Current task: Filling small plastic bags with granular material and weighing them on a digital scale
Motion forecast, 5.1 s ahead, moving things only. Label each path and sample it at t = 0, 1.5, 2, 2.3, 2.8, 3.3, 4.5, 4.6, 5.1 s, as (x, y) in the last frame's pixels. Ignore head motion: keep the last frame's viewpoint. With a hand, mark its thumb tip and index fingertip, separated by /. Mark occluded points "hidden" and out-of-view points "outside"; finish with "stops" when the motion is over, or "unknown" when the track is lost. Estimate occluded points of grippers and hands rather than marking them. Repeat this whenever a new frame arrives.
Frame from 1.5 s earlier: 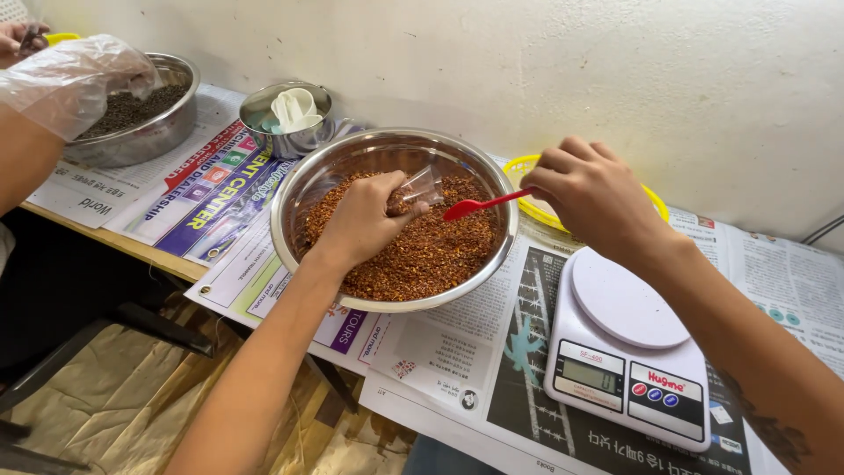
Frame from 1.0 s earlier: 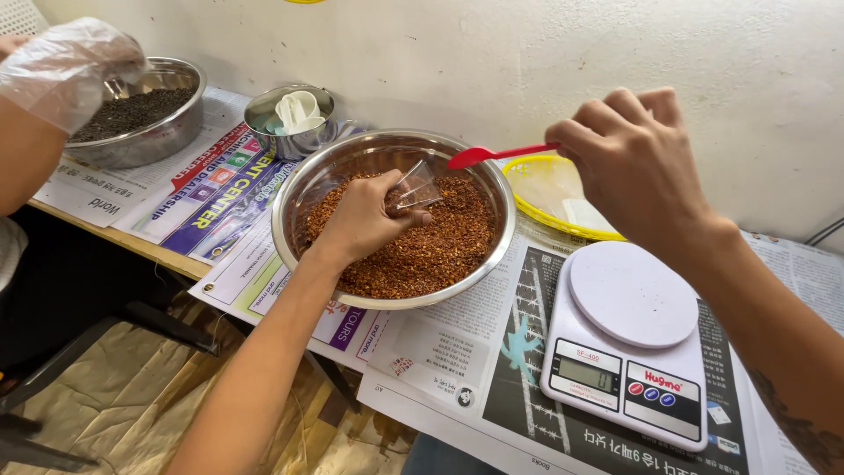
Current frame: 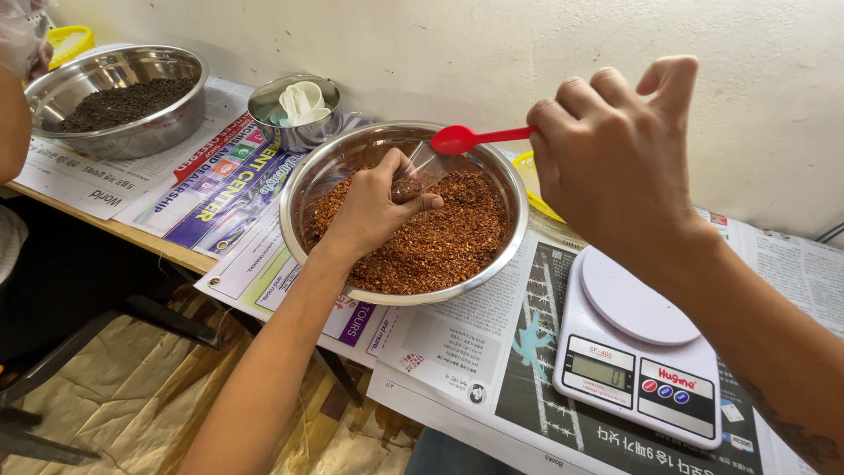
red plastic spoon: (501, 136) (516, 126) (461, 159) (460, 171) (463, 169) (472, 169) (458, 235) (467, 230) (464, 230)
small clear plastic bag of chili flakes: (413, 178) (418, 177) (415, 182) (416, 183) (415, 181) (414, 180) (424, 184) (430, 179) (625, 243)
left hand: (445, 203)/(410, 185) (446, 207)/(419, 185) (447, 210)/(421, 185) (446, 211)/(416, 187) (446, 209)/(420, 186) (448, 207)/(419, 183) (441, 201)/(424, 185) (451, 191)/(437, 184) (629, 202)/(669, 202)
right hand: (538, 117)/(551, 144) (556, 95)/(539, 131) (477, 141)/(479, 154) (484, 160)/(482, 165) (484, 167)/(482, 164) (501, 173)/(491, 165) (500, 223)/(495, 214) (508, 223)/(507, 214) (602, 265)/(608, 232)

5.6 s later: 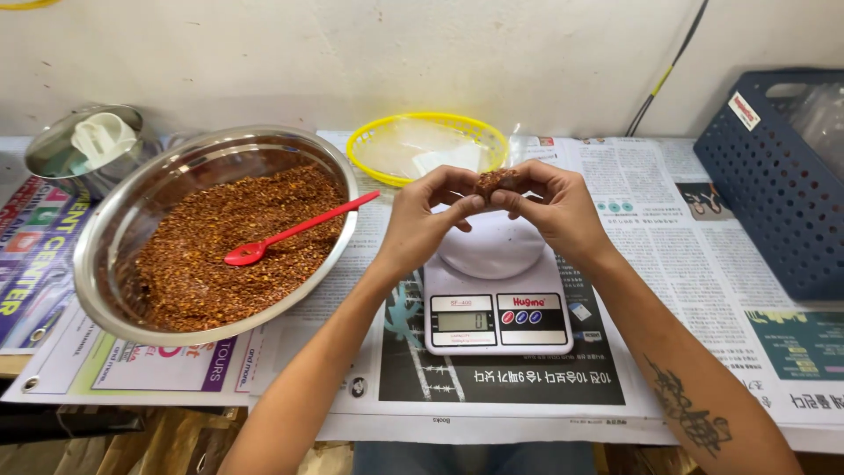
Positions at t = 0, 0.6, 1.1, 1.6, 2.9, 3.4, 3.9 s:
small clear plastic bag of chili flakes: (494, 181) (491, 202) (492, 201) (484, 214) (480, 211) (501, 231) (474, 226)
left hand: (486, 199)/(482, 178) (480, 211)/(478, 183) (437, 194)/(462, 157) (487, 226)/(486, 205) (475, 208)/(472, 199) (493, 231)/(489, 224) (470, 218)/(468, 206)
right hand: (488, 195)/(497, 185) (476, 216)/(490, 200) (493, 206)/(506, 186) (492, 195)/(495, 197) unknown

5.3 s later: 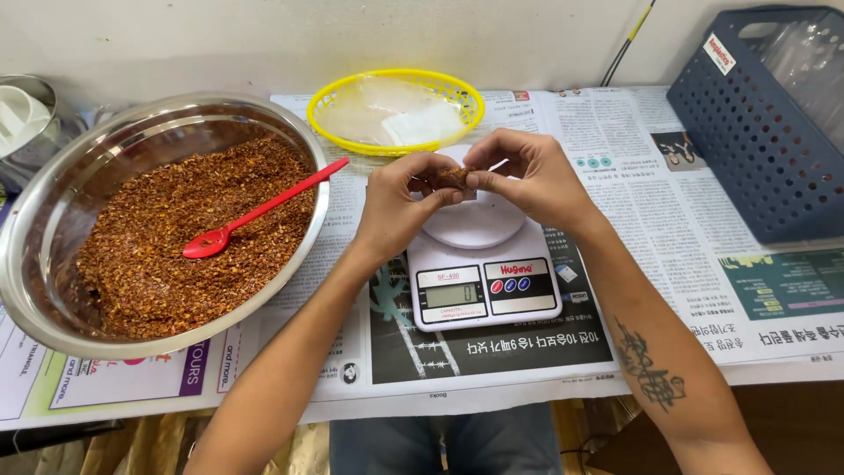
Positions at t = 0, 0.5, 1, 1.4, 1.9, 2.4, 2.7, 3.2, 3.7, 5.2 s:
small clear plastic bag of chili flakes: (454, 179) (456, 185) (452, 187) (451, 190) (450, 180) (443, 178) (453, 186) (464, 190) (465, 203) (465, 202)
left hand: (470, 195)/(463, 167) (456, 178)/(453, 162) (458, 188)/(453, 170) (450, 211)/(430, 143) (467, 191)/(459, 175) (446, 178)/(438, 161) (450, 180)/(447, 168) (457, 172)/(458, 160) (448, 173)/(440, 145) (424, 177)/(424, 156)
right hand: (463, 181)/(468, 163) (456, 184)/(458, 168) (462, 163)/(457, 163) (461, 168)/(452, 166) (460, 171)/(462, 160) (452, 188)/(454, 164) (457, 193)/(458, 170) (469, 170)/(468, 170) (474, 184)/(486, 148) (496, 153)/(500, 145)

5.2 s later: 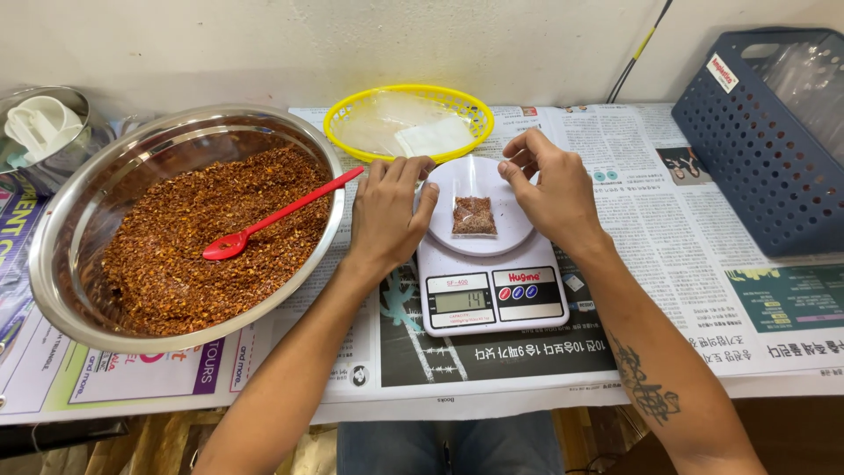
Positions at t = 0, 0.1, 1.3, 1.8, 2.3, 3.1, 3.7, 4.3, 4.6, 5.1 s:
red plastic spoon: (282, 214) (282, 214) (282, 214) (282, 214) (282, 214) (282, 214) (291, 212) (299, 135) (276, 127) (254, 106)
small clear plastic bag of chili flakes: (473, 211) (473, 211) (473, 211) (473, 211) (474, 211) (324, 206) (174, 203) (171, 178) (181, 182) (189, 178)
left hand: (435, 187)/(435, 166) (438, 189)/(437, 167) (451, 186)/(451, 155) (447, 187)/(445, 157) (481, 222)/(462, 165) (360, 220)/(342, 187) (193, 220)/(159, 198) (210, 207)/(173, 188) (200, 196)/(199, 183) (220, 217)/(193, 173)
right hand: (504, 165)/(508, 157) (504, 166)/(508, 161) (505, 164)/(506, 169) (503, 165)/(506, 172) (480, 200)/(493, 165) (339, 201)/(348, 182) (305, 210)/(296, 200) (293, 122)/(307, 128) (278, 104)/(286, 115) (245, 76)/(254, 92)

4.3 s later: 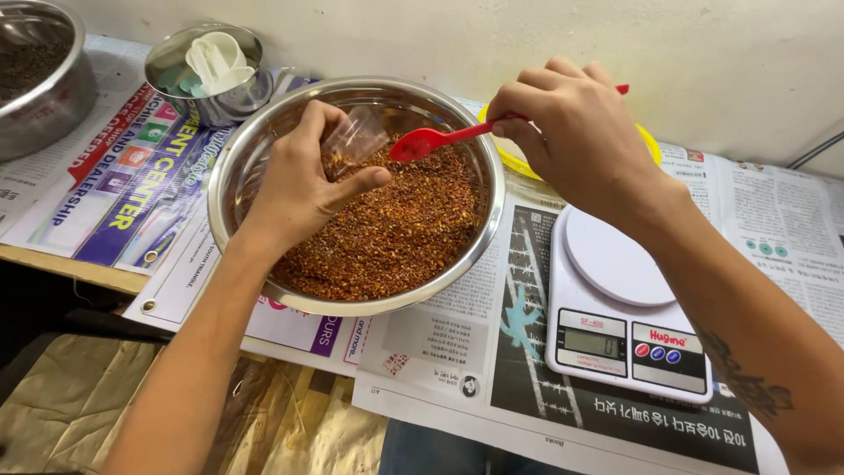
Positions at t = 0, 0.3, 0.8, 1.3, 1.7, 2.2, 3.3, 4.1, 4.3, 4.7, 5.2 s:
red plastic spoon: (475, 131) (463, 119) (470, 95) (428, 119) (420, 143) (425, 137) (439, 129) (447, 185) (444, 196) stops
small clear plastic bag of chili flakes: (350, 145) (359, 151) (363, 150) (362, 153) (363, 155) (361, 156) (358, 154) (328, 151) (363, 157) (625, 215) (663, 205)
left hand: (383, 183)/(347, 154) (381, 172)/(372, 155) (383, 193)/(371, 145) (387, 192)/(380, 146) (388, 195)/(381, 152) (390, 195)/(380, 156) (384, 177)/(372, 156) (325, 117)/(364, 129) (354, 122)/(412, 122) (654, 193)/(660, 123) (651, 224)/(651, 196)
right hand: (492, 120)/(499, 128) (492, 100)/(493, 112) (491, 69)/(490, 87) (436, 101)/(453, 118) (427, 142)/(433, 142) (446, 139)/(441, 137) (471, 131)/(460, 126) (469, 175)/(474, 157) (477, 197)/(477, 183) (594, 228)/(594, 195) (685, 209)/(685, 196)

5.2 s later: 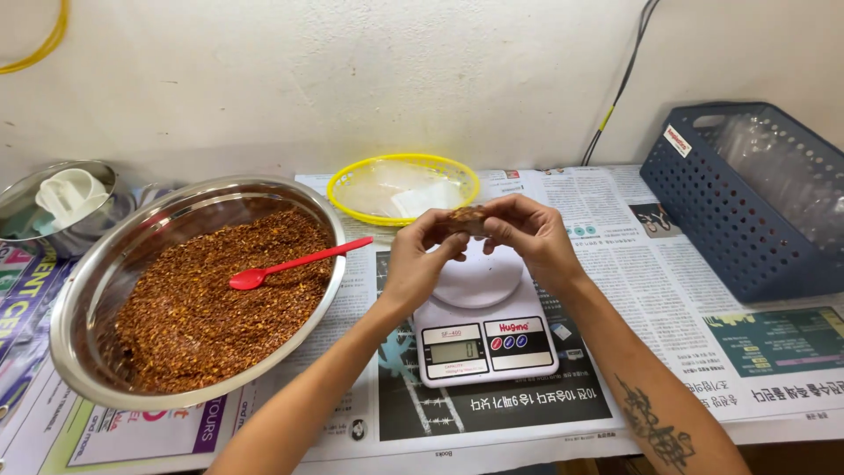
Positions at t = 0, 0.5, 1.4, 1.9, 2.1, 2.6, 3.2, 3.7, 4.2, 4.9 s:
small clear plastic bag of chili flakes: (466, 220) (455, 238) (459, 259) (471, 246) (455, 247) (465, 254) (463, 266) stops
left hand: (469, 237)/(464, 215) (458, 252)/(452, 236) (453, 249)/(452, 242) (455, 252)/(450, 233) (473, 274)/(460, 228) (456, 257)/(439, 211) (447, 256)/(457, 246) (424, 238)/(436, 225) (422, 232)/(421, 211) (401, 232)/(405, 226)
right hand: (481, 219)/(482, 209) (457, 249)/(458, 237) (467, 239)/(463, 240) (480, 238)/(481, 237) (454, 257)/(457, 253) (473, 249)/(479, 242) (478, 249)/(466, 238) (476, 237)/(474, 233) (503, 211)/(500, 217) (521, 222)/(517, 244)

